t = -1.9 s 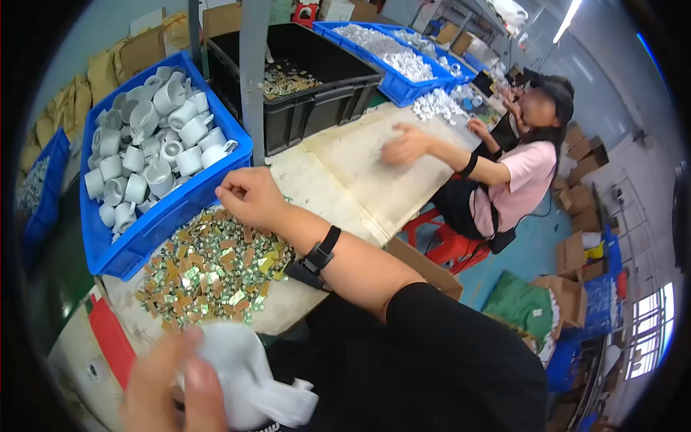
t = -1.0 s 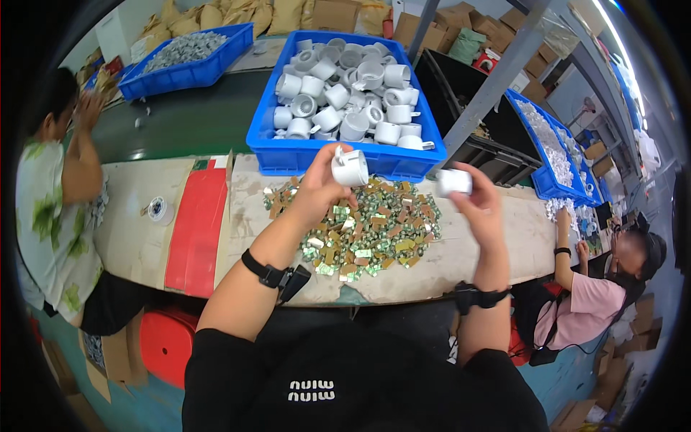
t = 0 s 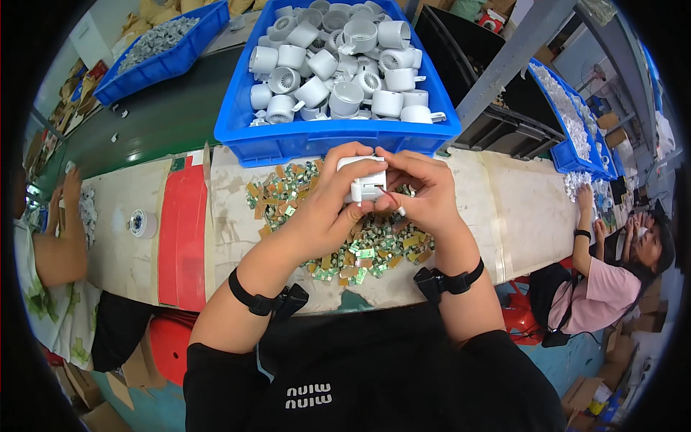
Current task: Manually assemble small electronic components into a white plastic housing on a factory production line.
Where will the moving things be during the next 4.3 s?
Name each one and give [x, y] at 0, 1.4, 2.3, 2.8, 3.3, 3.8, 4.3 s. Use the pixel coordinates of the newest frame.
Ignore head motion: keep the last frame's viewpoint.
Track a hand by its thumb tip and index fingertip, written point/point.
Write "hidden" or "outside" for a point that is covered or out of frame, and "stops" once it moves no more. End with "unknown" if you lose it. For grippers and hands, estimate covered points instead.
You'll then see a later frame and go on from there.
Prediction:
white plastic fan housing: [361, 178] [329, 211] [320, 206] hidden hidden hidden hidden
small green circuit board: hidden hidden [370, 189] [376, 191] [367, 197] [378, 202] [352, 189]
left hand: [369, 202]/[381, 167] [327, 166]/[327, 150] [354, 189]/[354, 186] [354, 194]/[354, 191] [352, 190]/[352, 186] [359, 207]/[359, 207] [331, 196]/[330, 193]
right hand: [376, 200]/[377, 150] [374, 221]/[379, 217] [382, 181]/[380, 180] [383, 193]/[383, 192] [379, 187]/[375, 191] [381, 207]/[381, 207] [378, 190]/[374, 164]

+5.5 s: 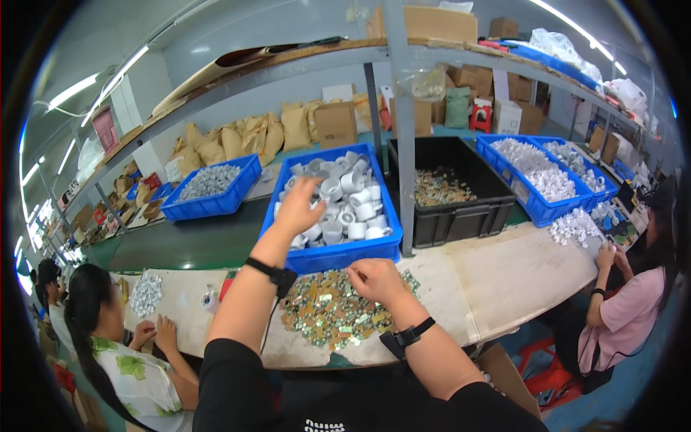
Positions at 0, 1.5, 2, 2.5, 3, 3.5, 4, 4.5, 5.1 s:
white plastic fan housing: hidden [319, 227] [273, 222] [300, 263] [350, 275] [368, 354] [574, 381] hidden [608, 261]
left hand: [324, 203]/[322, 181] [321, 246]/[325, 213] [291, 224]/[272, 214] [305, 262]/[292, 249] [344, 289]/[348, 258] [140, 385]/[154, 332] unknown
right hand: [350, 270]/[354, 272] [354, 265]/[364, 276] [354, 263]/[362, 271] [359, 265]/[364, 270] [357, 273]/[357, 259] outside/[392, 334] unknown

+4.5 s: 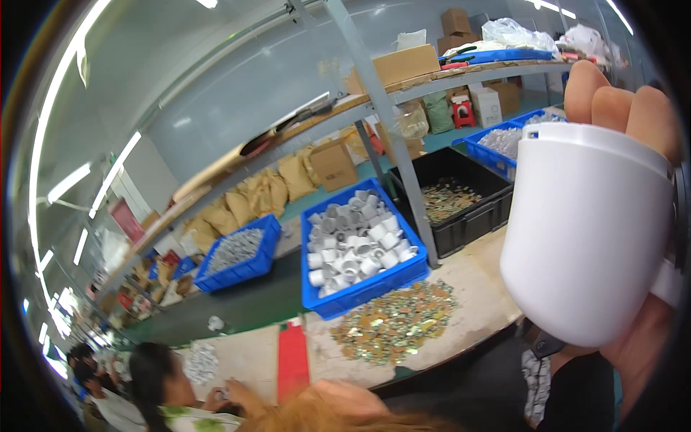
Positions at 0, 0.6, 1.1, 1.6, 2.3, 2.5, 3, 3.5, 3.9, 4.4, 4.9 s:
white plastic fan housing: [583, 232] [540, 250] [549, 251] [426, 300] [476, 343] [463, 350] [439, 344] [451, 307] [379, 310] [362, 294] [382, 299]
white motor insert with wires: hidden hidden hidden [514, 268] [514, 268] [514, 268] [514, 268] [514, 268] [514, 268] [474, 249] [386, 291]
left hand: [240, 400]/[255, 392] [247, 428]/[278, 431] [258, 396]/[306, 404] [276, 393]/[309, 398] [290, 410]/[339, 423] [246, 408]/[279, 406] [271, 425]/[277, 401] [404, 366]/[372, 324] [392, 311]/[377, 290] [359, 295]/[359, 282] [389, 307]/[380, 288]
right hand: [553, 327]/[640, 89] [540, 322]/[588, 105] [556, 308]/[593, 125] [465, 347]/[373, 211] [506, 390]/[456, 287] [495, 394]/[440, 304] [469, 377]/[414, 311] [457, 288]/[446, 284] [476, 276]/[479, 250] [481, 253]/[482, 238] [400, 303]/[392, 277]

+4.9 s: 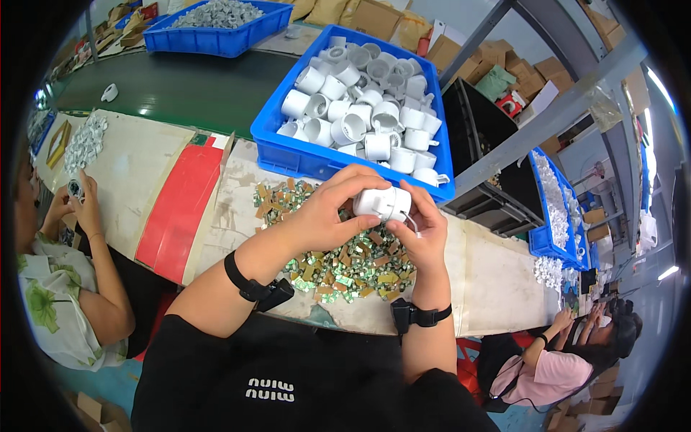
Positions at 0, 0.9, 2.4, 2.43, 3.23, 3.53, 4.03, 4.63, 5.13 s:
white plastic fan housing: [375, 204] [365, 233] [344, 223] [345, 224] [346, 232] [349, 236] hidden hidden hidden
small green circuit board: hidden hidden [395, 212] [394, 213] [390, 229] [393, 226] hidden hidden hidden
left hand: [374, 221]/[385, 188] [381, 240]/[388, 209] [373, 218]/[377, 213] [373, 219]/[377, 213] [372, 233]/[371, 234] [373, 227]/[375, 224] [212, 170]/[206, 150] [221, 189]/[203, 151] [349, 135]/[347, 120]
right hand: [385, 224]/[401, 183] [371, 248]/[366, 209] [398, 214]/[399, 210] [397, 215]/[397, 211] [387, 233]/[391, 235] [387, 231]/[389, 227] [406, 203]/[396, 210] [439, 206]/[432, 209] [505, 265]/[518, 260]

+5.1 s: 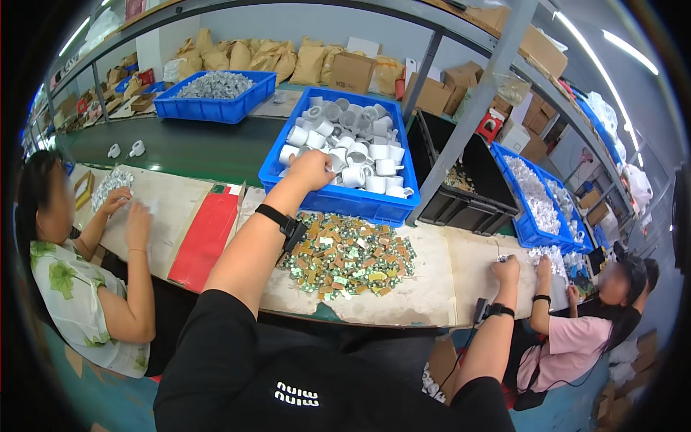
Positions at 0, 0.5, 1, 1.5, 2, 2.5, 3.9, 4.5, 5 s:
white plastic fan housing: [330, 163] [354, 198] [361, 217] [362, 222] [357, 231] [341, 229] stops
white motor insert with wires: [503, 260] [377, 202] hidden hidden hidden hidden hidden hidden hidden
left hand: [333, 173]/[331, 162] [359, 217]/[359, 189] [358, 233]/[363, 195] [353, 239]/[370, 211] [355, 224]/[367, 210] [330, 196]/[346, 196] [363, 224]/[365, 222] [365, 233]/[364, 236] [362, 227]/[360, 227]
right hand: [497, 262]/[510, 255] [379, 207]/[383, 197] [371, 230]/[374, 201] [370, 240]/[375, 203] [367, 247]/[372, 208] [364, 249]/[368, 242] [375, 219]/[378, 224] [376, 228]/[380, 234] [373, 226]/[375, 229]

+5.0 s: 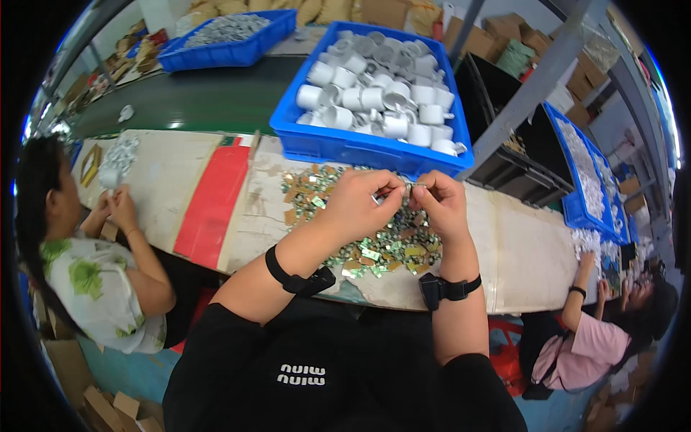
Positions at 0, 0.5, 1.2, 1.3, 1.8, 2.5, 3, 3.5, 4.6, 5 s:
white plastic fan housing: [377, 198] [217, 186] hidden hidden hidden hidden hidden hidden hidden hidden
white plastic fan housing: hidden hidden [403, 120] [404, 120] [346, 147] [307, 140] [327, 135] [331, 153] [330, 156] [334, 158]
left hand: [401, 192]/[398, 191] [267, 200]/[246, 168] [402, 124]/[392, 120] [404, 129]/[393, 124] [325, 141]/[319, 129] [289, 136]/[311, 126] [299, 129]/[329, 116] [310, 140]/[338, 125] [315, 143]/[342, 129] [318, 145]/[344, 130]
right hand: [415, 191]/[417, 193] [409, 171]/[409, 186] [415, 171]/[419, 182] [417, 171]/[422, 181] [408, 174]/[412, 183] [391, 199]/[395, 194] [403, 190]/[404, 188] [404, 176]/[403, 172] [410, 176]/[406, 172] [408, 177]/[401, 169]

